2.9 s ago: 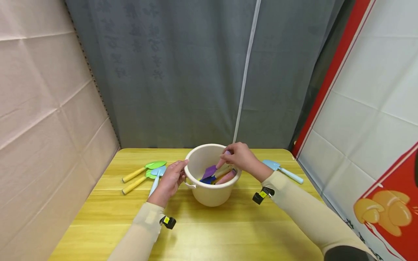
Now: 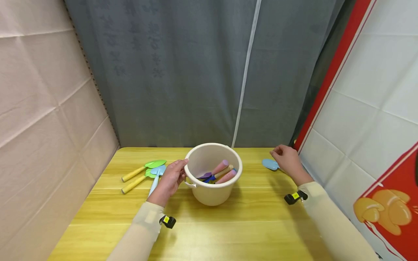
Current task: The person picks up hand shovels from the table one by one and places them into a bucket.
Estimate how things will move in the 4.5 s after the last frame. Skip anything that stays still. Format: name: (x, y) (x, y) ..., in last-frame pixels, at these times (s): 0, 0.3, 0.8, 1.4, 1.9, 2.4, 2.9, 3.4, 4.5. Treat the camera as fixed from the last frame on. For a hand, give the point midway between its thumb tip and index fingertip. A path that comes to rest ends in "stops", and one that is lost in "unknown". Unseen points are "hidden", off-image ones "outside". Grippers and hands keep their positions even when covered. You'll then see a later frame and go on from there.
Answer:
light blue shovel: (278, 167) (278, 167) (281, 168) (281, 168) (281, 168) (282, 168) (281, 167) (275, 165) (265, 156)
right hand: (273, 154) (286, 161) (294, 170) (291, 175) (290, 176) (289, 177) (285, 175) (282, 171) (272, 163)

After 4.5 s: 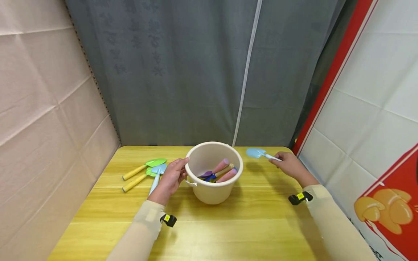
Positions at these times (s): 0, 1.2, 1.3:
light blue shovel: (266, 155) (256, 145) (254, 145)
right hand: (272, 162) (263, 153) (262, 153)

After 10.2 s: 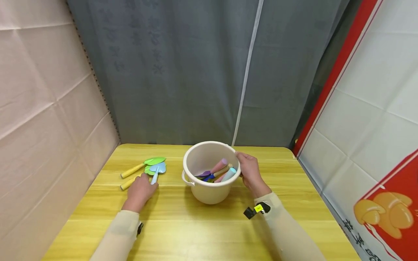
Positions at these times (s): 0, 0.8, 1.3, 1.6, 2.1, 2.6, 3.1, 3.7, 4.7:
light blue shovel with bent blade: (155, 178) (157, 177) (156, 174) (158, 172) (161, 167) (162, 165) (162, 164) (162, 162) (159, 151)
left hand: (149, 183) (152, 188) (152, 180) (152, 176) (153, 169) (155, 165) (156, 163) (155, 161) (148, 150)

